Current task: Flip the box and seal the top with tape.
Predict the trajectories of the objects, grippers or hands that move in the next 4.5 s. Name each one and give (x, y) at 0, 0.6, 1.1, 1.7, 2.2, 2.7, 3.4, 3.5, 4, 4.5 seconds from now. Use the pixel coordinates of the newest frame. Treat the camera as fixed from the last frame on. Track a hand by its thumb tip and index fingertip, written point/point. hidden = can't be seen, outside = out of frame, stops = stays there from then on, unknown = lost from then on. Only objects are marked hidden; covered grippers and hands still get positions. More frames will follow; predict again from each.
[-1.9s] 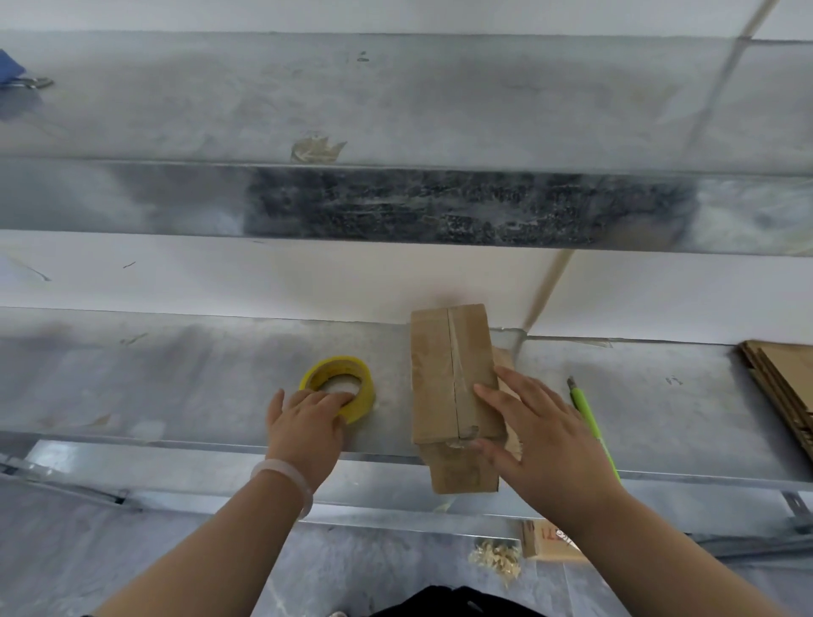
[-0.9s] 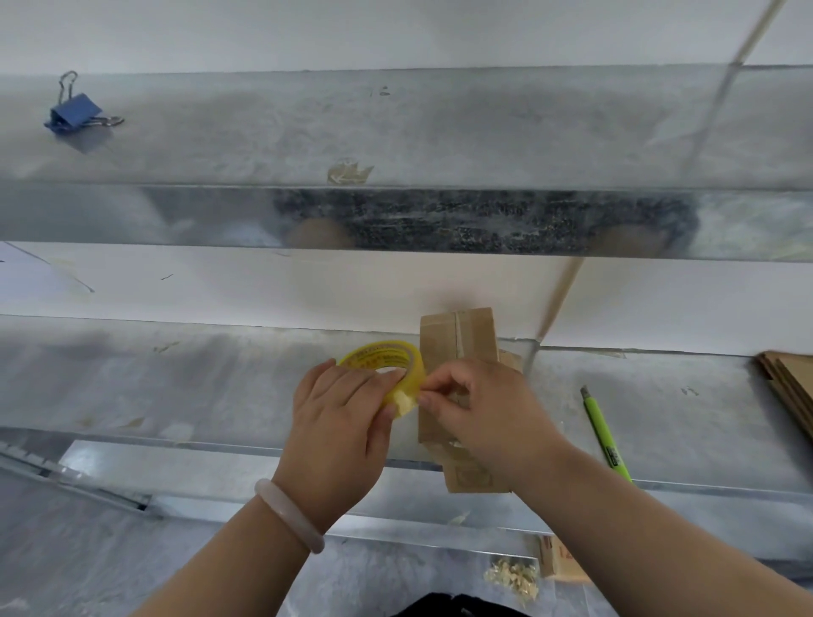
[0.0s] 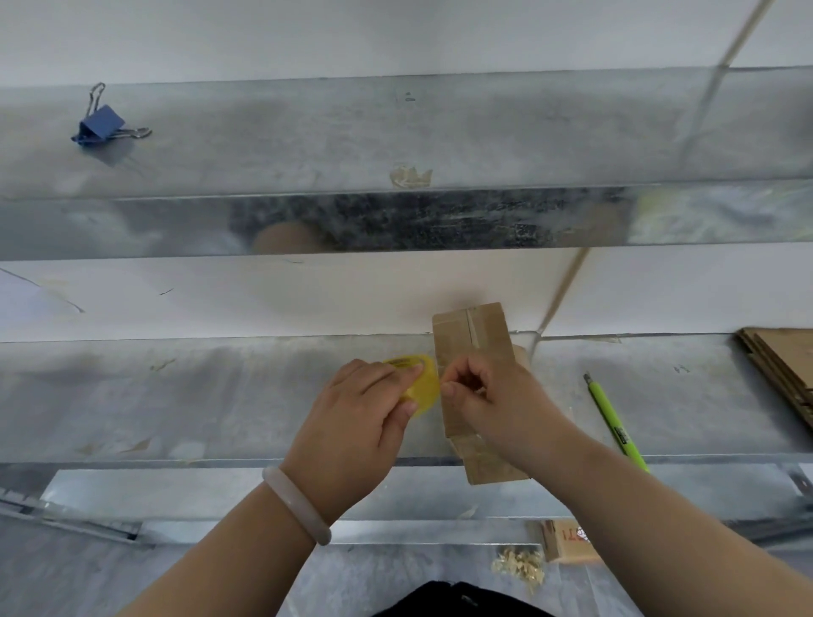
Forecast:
yellow tape roll: (409, 384) (369, 404) (361, 443) (425, 480) (413, 455) (402, 443) (430, 424) (436, 424) (447, 422) (446, 423)
small taped cardboard box: (479, 382) (479, 382) (479, 382) (479, 382) (479, 382) (479, 382) (479, 382) (479, 382) (492, 389) (499, 385)
left hand: (409, 396)/(418, 367) (399, 415)/(404, 386) (382, 430)/(399, 415) (430, 447)/(457, 431) (420, 445)/(392, 458) (415, 429)/(386, 440) (444, 418)/(430, 411) (447, 418)/(435, 410) (458, 416)/(445, 415) (457, 418)/(446, 416)
right hand: (441, 383)/(444, 392) (440, 397)/(440, 405) (459, 429)/(450, 419) (487, 427)/(493, 442) (533, 421)/(535, 436) (563, 417)/(563, 429) (551, 419)/(545, 424) (548, 421)/(543, 425) (537, 429)/(534, 431) (506, 417)/(497, 400)

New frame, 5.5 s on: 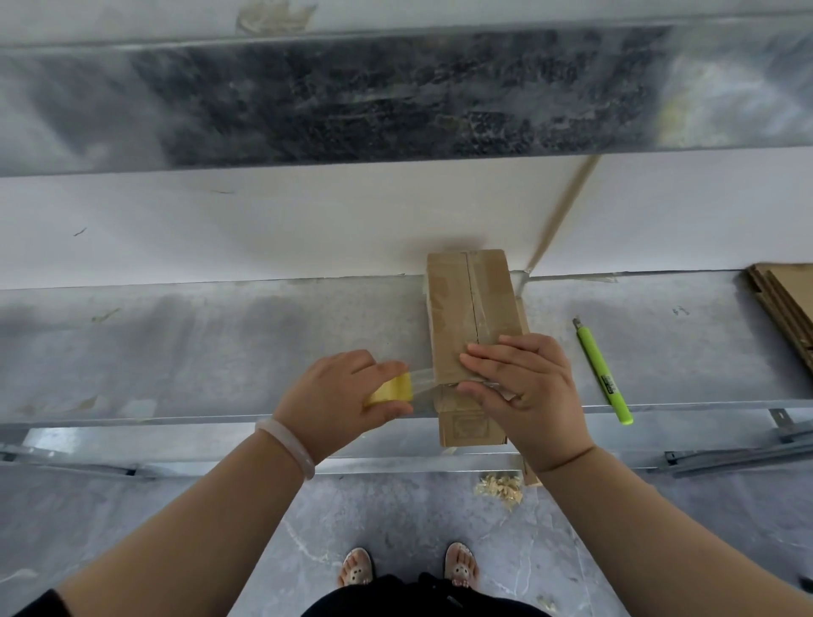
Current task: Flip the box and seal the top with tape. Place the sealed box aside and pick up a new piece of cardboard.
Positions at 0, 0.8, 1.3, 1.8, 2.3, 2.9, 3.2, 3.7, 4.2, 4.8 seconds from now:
yellow tape roll: (386, 388) (370, 387) (371, 398) (391, 388) (397, 398) (388, 401) (391, 408) (396, 404) (345, 345) (332, 358)
green utility knife: (603, 371) (603, 371) (603, 371) (603, 371) (595, 359) (427, 445) (419, 418) (433, 413) (565, 423) (621, 381)
left hand: (408, 395)/(402, 365) (397, 397)/(379, 373) (397, 391)/(393, 368) (414, 379)/(407, 387) (419, 388)/(413, 393) (407, 392)/(404, 394) (409, 393)/(407, 399) (411, 386)/(407, 394) (361, 362)/(367, 352) (364, 385)/(375, 362)
right hand: (462, 378)/(466, 353) (458, 380)/(462, 355) (461, 380)/(465, 355) (475, 396)/(469, 353) (601, 379)/(606, 376) (452, 492)/(431, 413) (441, 468)/(437, 394) (466, 483)/(452, 396) (578, 456)/(564, 401) (599, 367)/(599, 334)

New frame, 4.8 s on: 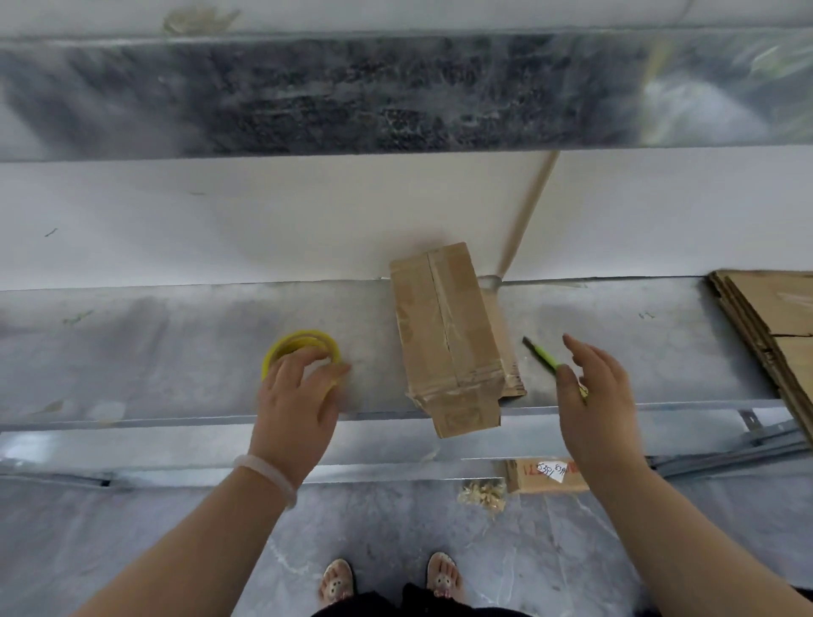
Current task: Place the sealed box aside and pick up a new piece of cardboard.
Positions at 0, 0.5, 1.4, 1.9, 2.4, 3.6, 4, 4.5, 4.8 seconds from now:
small taped cardboard box: (447, 335) (458, 337) (460, 339) (455, 334) (464, 336) (462, 346) (465, 354) (451, 340) (453, 314)
left hand: (334, 385)/(345, 363) (446, 372)/(404, 337) (431, 373)/(414, 337) (468, 380)/(446, 320) (461, 375)/(450, 323) (458, 397)/(412, 353) (396, 326)/(367, 301) (366, 344)/(372, 297) (367, 315)/(377, 307)
right hand: (562, 366)/(563, 336) (499, 362)/(490, 335) (512, 368)/(488, 354) (499, 366)/(494, 329) (485, 367)/(503, 320) (502, 380)/(487, 368) (517, 359)/(511, 366) (524, 318)/(536, 283) (545, 305)/(547, 264)

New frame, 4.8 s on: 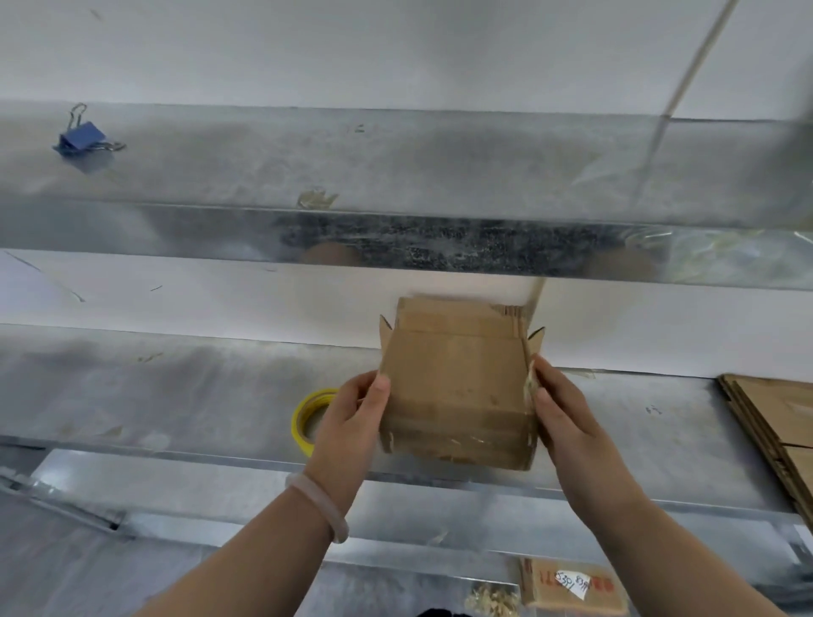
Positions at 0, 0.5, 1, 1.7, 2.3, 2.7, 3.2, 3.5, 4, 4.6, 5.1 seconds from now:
small taped cardboard box: (459, 384) (462, 409) (470, 415) (116, 400) outside outside outside outside outside hidden hidden
left hand: (388, 377)/(397, 371) (400, 444)/(401, 420) (388, 386)/(390, 377) (27, 423)/(31, 392) outside outside outside outside outside outside/(20, 453) outside/(481, 559)
right hand: (532, 382)/(535, 349) (543, 433)/(530, 391) (550, 399)/(549, 391) (233, 359)/(214, 351) outside outside outside outside outside outside/(50, 508) outside

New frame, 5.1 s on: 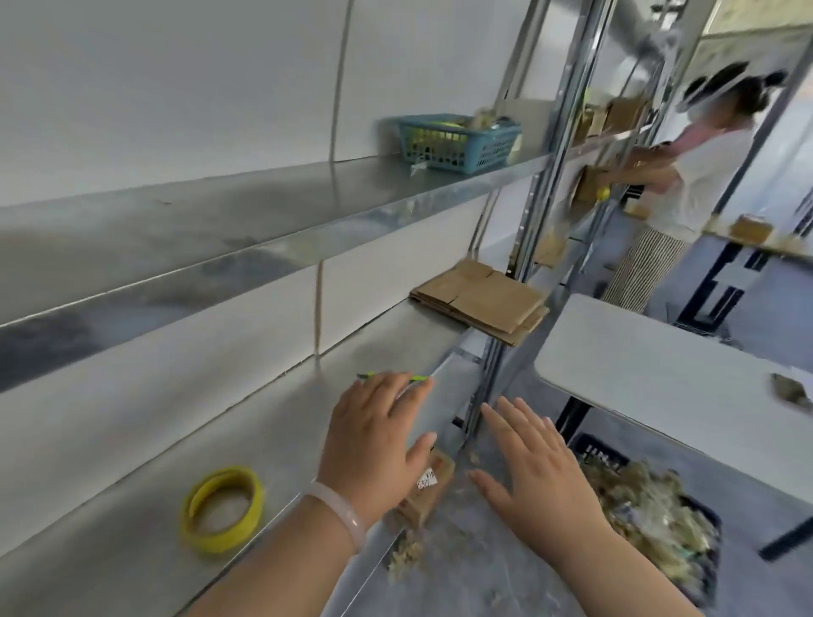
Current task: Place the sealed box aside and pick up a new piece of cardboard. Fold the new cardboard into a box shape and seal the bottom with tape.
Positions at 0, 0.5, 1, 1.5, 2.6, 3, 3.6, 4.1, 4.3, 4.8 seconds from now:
larger plain cardboard box: (483, 296) (483, 296) (483, 296) (485, 294) (432, 286) (388, 309) (338, 350) (325, 355) (337, 348) (336, 349)
left hand: (428, 436)/(425, 386) (465, 328)/(466, 304) (505, 295)/(500, 280) (490, 303)/(481, 293) (391, 297)/(389, 279) (357, 328)/(354, 308) (284, 343)/(308, 331) (250, 337)/(244, 322) (293, 318)/(248, 306) (298, 347)/(279, 317)
right hand: (481, 464)/(486, 395) (503, 339)/(521, 312) (529, 310)/(529, 312) (517, 299)/(517, 305) (477, 261)/(472, 255) (437, 279)/(431, 264) (400, 330)/(380, 295) (376, 342)/(370, 289) (376, 313)/(366, 265) (378, 312)/(361, 280)

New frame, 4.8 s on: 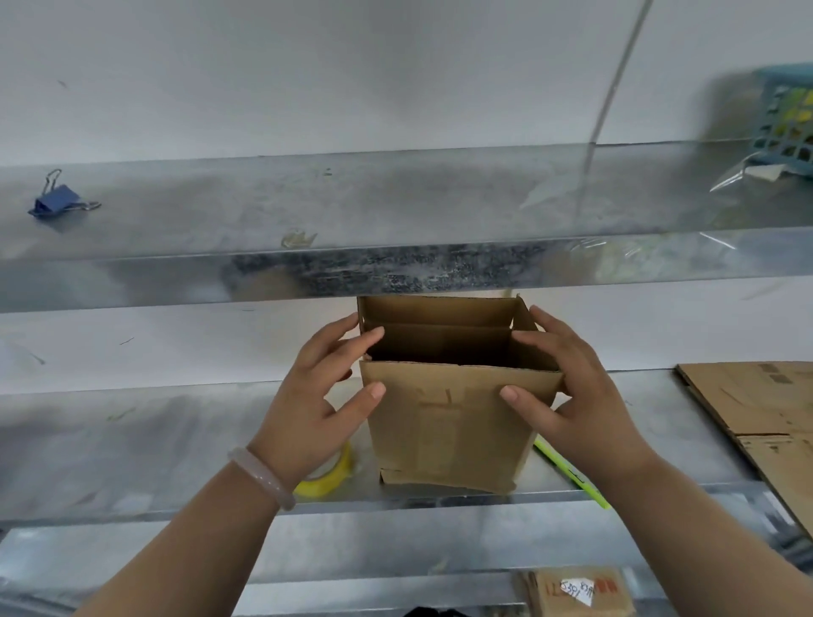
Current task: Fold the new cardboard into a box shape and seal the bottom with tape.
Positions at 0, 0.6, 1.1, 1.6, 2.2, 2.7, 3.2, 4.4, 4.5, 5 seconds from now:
larger plain cardboard box: (453, 397) (455, 401) (453, 396) (453, 406) (451, 403) (462, 421) (456, 423) (444, 428) stops
left hand: (377, 379)/(383, 331) (367, 321)/(405, 316) (410, 324)/(419, 298) (370, 312)/(385, 303) (376, 308)/(387, 308) (399, 358)/(400, 344) (427, 406)/(428, 381) (408, 407)/(408, 370) (408, 405)/(411, 369) (399, 403)/(409, 373)
right hand: (507, 392)/(514, 334) (505, 381)/(513, 339) (486, 383)/(472, 356) (521, 407)/(489, 395) (518, 417)/(489, 403) (512, 405)/(488, 372) (497, 390)/(514, 364) (491, 397)/(488, 367) (495, 395)/(491, 365) (491, 398)/(484, 365)

